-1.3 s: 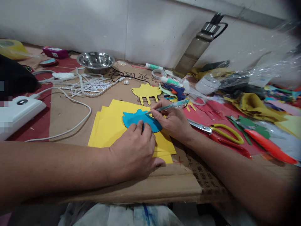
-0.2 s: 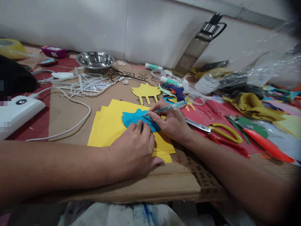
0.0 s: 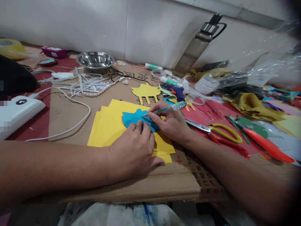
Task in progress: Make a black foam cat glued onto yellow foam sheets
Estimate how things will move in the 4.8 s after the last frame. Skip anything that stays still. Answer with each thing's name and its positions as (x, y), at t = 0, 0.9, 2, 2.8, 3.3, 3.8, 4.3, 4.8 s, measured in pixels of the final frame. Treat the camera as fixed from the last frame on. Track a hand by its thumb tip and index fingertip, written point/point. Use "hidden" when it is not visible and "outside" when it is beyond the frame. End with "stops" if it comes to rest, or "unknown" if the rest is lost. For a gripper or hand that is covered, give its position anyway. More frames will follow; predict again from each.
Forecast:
light blue pen: (165, 109) (161, 104) (160, 105) (159, 104) stops
right hand: (148, 114)/(149, 115) (144, 107)/(145, 107) (144, 109)/(145, 111) (143, 107)/(145, 108) (143, 106)/(143, 108) (143, 107)/(144, 109) (144, 109)/(144, 110) (144, 106)/(144, 107)

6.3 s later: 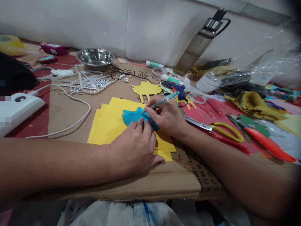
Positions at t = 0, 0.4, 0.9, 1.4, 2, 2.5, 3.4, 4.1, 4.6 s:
light blue pen: (161, 102) (162, 103) (204, 93) (173, 111) (201, 90) (210, 105) hidden hidden (247, 66)
blue animal-shaped cutout: (140, 117) (140, 117) (142, 118) (143, 117) (148, 122) (148, 122) (142, 119) (199, 95) (195, 102)
yellow animal-shaped cutout: (146, 89) (146, 89) (146, 89) (146, 89) (146, 89) (146, 89) (147, 88) (137, 73) (142, 111)
left hand: (162, 159)/(148, 133) (163, 159)/(148, 133) (163, 157)/(147, 132) (160, 153)/(146, 134) (148, 113)/(145, 113) (140, 92)/(136, 94) (143, 94)/(136, 87) (132, 76)/(126, 74) (140, 110)/(134, 106)
right hand: (146, 108)/(146, 111) (147, 108)/(148, 111) (177, 90)/(176, 90) (171, 106)/(160, 101) (197, 89)/(193, 81) (197, 104)/(190, 103) (150, 129)/(151, 114) (199, 98)/(199, 96) (235, 51)/(191, 76)

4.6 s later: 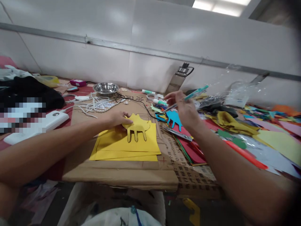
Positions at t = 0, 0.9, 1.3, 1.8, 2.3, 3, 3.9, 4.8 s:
light blue pen: (188, 97) (161, 114) (158, 117) (161, 111) (141, 116) (138, 119) stops
yellow animal-shaped cutout: (137, 124) (138, 127) (137, 127) (136, 127) (133, 129) (131, 130) stops
left hand: (136, 124)/(132, 121) (139, 139)/(141, 139) (140, 140)/(139, 140) (144, 151)/(138, 143) (144, 152)/(137, 144) (142, 151)/(136, 147) stops
right hand: (177, 91)/(165, 101) (148, 112)/(150, 115) (147, 116)/(148, 118) (147, 110)/(149, 115) (130, 121)/(131, 122) (127, 123)/(128, 124) stops

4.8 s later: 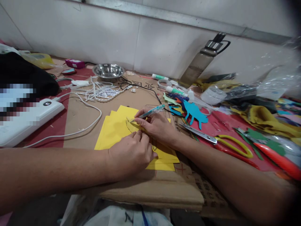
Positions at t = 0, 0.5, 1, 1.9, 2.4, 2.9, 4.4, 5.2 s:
light blue pen: (148, 113) (149, 112) (148, 112) (152, 112) (154, 113) (157, 113) (166, 113) (172, 113)
right hand: (134, 120)/(135, 120) (135, 119)/(135, 119) (135, 119)/(135, 121) (138, 120)/(139, 122) (141, 121)/(142, 124) (144, 122)/(146, 124) (152, 122)/(154, 124) (157, 121)/(159, 124)

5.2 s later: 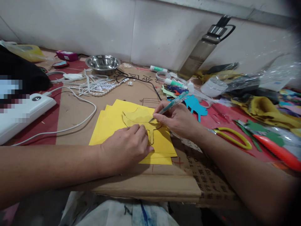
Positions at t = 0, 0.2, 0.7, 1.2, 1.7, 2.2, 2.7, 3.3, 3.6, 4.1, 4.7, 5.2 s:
light blue pen: (169, 106) (171, 106) (173, 106) (176, 105) (178, 104) (182, 101) (166, 101) (155, 102) (154, 102) (154, 102) (156, 103) (158, 102)
right hand: (154, 115)/(156, 118) (154, 115)/(157, 117) (157, 115)/(159, 117) (159, 113)/(161, 116) (162, 112)/(164, 115) (164, 110)/(167, 113) (147, 108)/(149, 109) (139, 107)/(141, 109) (138, 108)/(140, 109) (139, 108)/(141, 110) (141, 108)/(142, 110) (143, 108)/(145, 110)

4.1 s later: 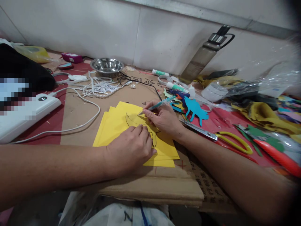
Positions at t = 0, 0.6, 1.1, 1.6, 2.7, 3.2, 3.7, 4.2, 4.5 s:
light blue pen: (158, 105) (159, 105) (161, 105) (163, 105) (174, 103) (173, 104) (168, 106) stops
right hand: (142, 111)/(144, 113) (144, 111)/(145, 113) (146, 111)/(148, 113) (148, 111)/(150, 113) (156, 108)/(159, 110) (156, 108)/(159, 109) (151, 111)/(155, 113) stops

